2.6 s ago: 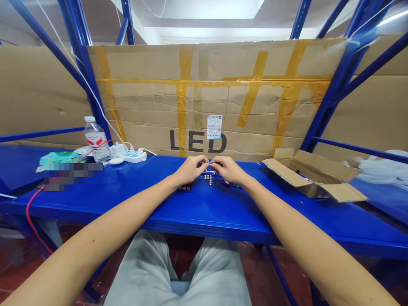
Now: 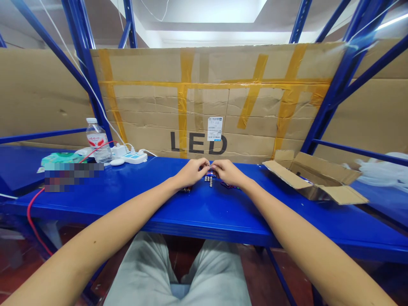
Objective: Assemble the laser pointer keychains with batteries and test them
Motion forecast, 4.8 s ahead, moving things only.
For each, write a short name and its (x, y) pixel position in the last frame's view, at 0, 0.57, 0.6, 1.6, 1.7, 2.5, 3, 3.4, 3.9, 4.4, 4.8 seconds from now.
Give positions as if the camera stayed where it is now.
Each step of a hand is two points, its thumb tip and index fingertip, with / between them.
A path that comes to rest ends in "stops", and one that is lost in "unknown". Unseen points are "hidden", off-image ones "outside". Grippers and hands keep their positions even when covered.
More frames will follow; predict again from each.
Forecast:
purple laser pointer body: (212, 167) (216, 170) (216, 170) (215, 167) (215, 167) (220, 174) (221, 172) (218, 160) (225, 161) stops
left hand: (210, 168)/(210, 170) (212, 170)/(216, 170) (212, 170)/(216, 170) (212, 169)/(214, 170) (212, 169)/(215, 170) (216, 175)/(219, 175) (214, 171)/(217, 171) (209, 167)/(209, 167) (216, 178)/(217, 179) (227, 189)/(224, 189) (226, 201)/(225, 202)
right hand: (212, 166)/(215, 174) (210, 168)/(217, 172) (210, 167)/(217, 172) (213, 167)/(217, 173) (214, 167)/(218, 173) (219, 174)/(220, 176) (216, 170)/(218, 174) (217, 160)/(213, 161) (220, 163)/(225, 164) stops

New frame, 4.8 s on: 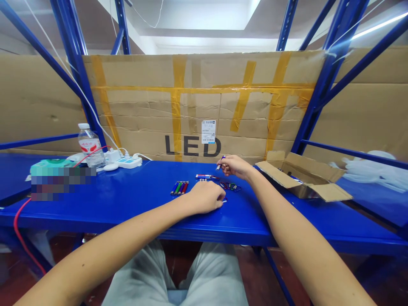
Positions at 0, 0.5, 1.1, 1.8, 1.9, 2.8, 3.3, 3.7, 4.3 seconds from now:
purple laser pointer body: (221, 162) (220, 163) (222, 160) (211, 167) (210, 166) (211, 167) (211, 167) (212, 162) (207, 162)
purple end cap with keychain clip: (224, 201) (228, 209) (222, 185) (207, 169) (207, 170) (209, 171) (208, 167) (216, 171) (212, 173)
left hand: (220, 203)/(219, 204) (222, 206)/(225, 205) (218, 187)/(218, 186) (209, 170)/(212, 168) (210, 170)/(213, 168) (208, 168)/(206, 174) (208, 165)/(206, 173) (202, 159)/(201, 165) (203, 159)/(201, 165)
right hand: (216, 165)/(220, 166) (216, 165)/(218, 166) (219, 161)/(218, 161) (209, 168)/(214, 170) (208, 168)/(213, 171) (207, 165)/(213, 171) (205, 164)/(210, 170) (210, 163)/(213, 161) (209, 168)/(213, 162)

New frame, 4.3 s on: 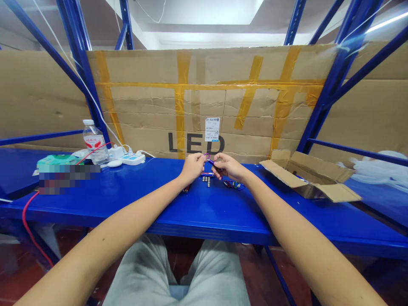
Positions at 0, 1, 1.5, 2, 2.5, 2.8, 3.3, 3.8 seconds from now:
purple laser pointer body: (211, 160) (214, 155) (220, 153) (212, 164) (214, 165) (215, 164) stops
purple end cap with keychain clip: (216, 171) (222, 156) (226, 146) (224, 160) (223, 174) stops
left hand: (207, 156)/(205, 162) (211, 158)/(208, 164) (213, 159)/(211, 167) (191, 145)/(203, 154) (189, 144)/(204, 153) (188, 144)/(205, 152) stops
right hand: (213, 165)/(217, 160) (219, 156)/(217, 152) (220, 150)/(219, 149) (211, 165)/(215, 171) (215, 167)/(219, 170) (215, 164)/(215, 167) stops

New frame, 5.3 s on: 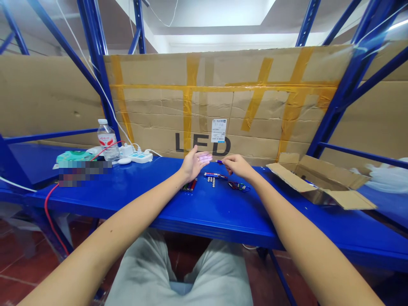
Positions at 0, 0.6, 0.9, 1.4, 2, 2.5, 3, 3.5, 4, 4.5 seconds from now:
purple laser pointer body: (221, 162) (224, 161) (224, 160) (222, 160) (221, 163) (221, 158) (222, 157) (211, 165) (215, 165) (213, 171)
left hand: (196, 145)/(210, 152) (196, 145)/(209, 152) (196, 146)/(210, 152) (195, 145)/(209, 151) (194, 144)/(208, 150) (194, 144)/(208, 151) (195, 144)/(209, 152) (212, 167)/(213, 165) (208, 165)/(208, 164) (208, 171)/(208, 169)
right hand: (221, 162)/(223, 168) (224, 160)/(226, 167) (224, 160)/(224, 166) (223, 162)/(220, 165) (222, 163)/(219, 167) (224, 159)/(221, 162) (224, 157)/(221, 161) (214, 169)/(210, 167) (223, 168)/(220, 166) (224, 171)/(220, 170)

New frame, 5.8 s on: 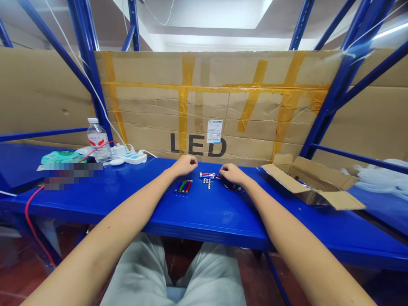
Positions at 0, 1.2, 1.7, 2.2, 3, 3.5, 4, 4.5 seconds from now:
blue laser pointer body: hidden (195, 191) (226, 164) (225, 166) (224, 167) (221, 171) (218, 177) (216, 177)
small silver button battery: hidden hidden hidden hidden hidden (206, 183) (206, 184) (213, 174)
left hand: (197, 166)/(198, 167) (191, 179)/(193, 181) (200, 186)/(201, 187) (210, 184)/(210, 186) (208, 186)/(211, 189) (203, 185)/(206, 188) (204, 186)/(206, 189) (212, 174)/(215, 174)
right hand: (222, 173)/(220, 176) (196, 195)/(199, 197) (224, 172)/(223, 162) (225, 170)/(224, 167) (223, 171)/(222, 168) (220, 174)/(220, 170) (218, 181)/(219, 178) (216, 183)/(217, 184)

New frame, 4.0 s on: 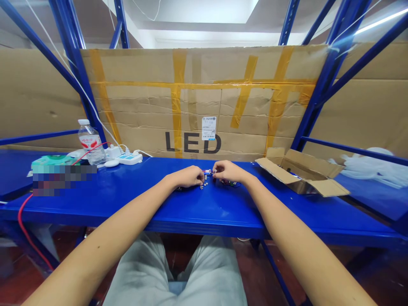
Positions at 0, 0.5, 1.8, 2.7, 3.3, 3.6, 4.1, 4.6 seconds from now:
small silver button battery: (202, 181) (209, 171) hidden hidden hidden hidden hidden hidden
small silver button battery: hidden hidden (205, 181) (210, 172) hidden hidden hidden hidden
small silver button battery: hidden hidden hidden hidden (207, 182) (204, 183) (212, 172) hidden
left hand: (201, 183)/(203, 185) (208, 170)/(210, 171) (203, 184)/(203, 185) (209, 174)/(211, 176) (206, 183)/(205, 188) (202, 184)/(203, 185) (212, 173)/(215, 175) (205, 179)/(205, 181)

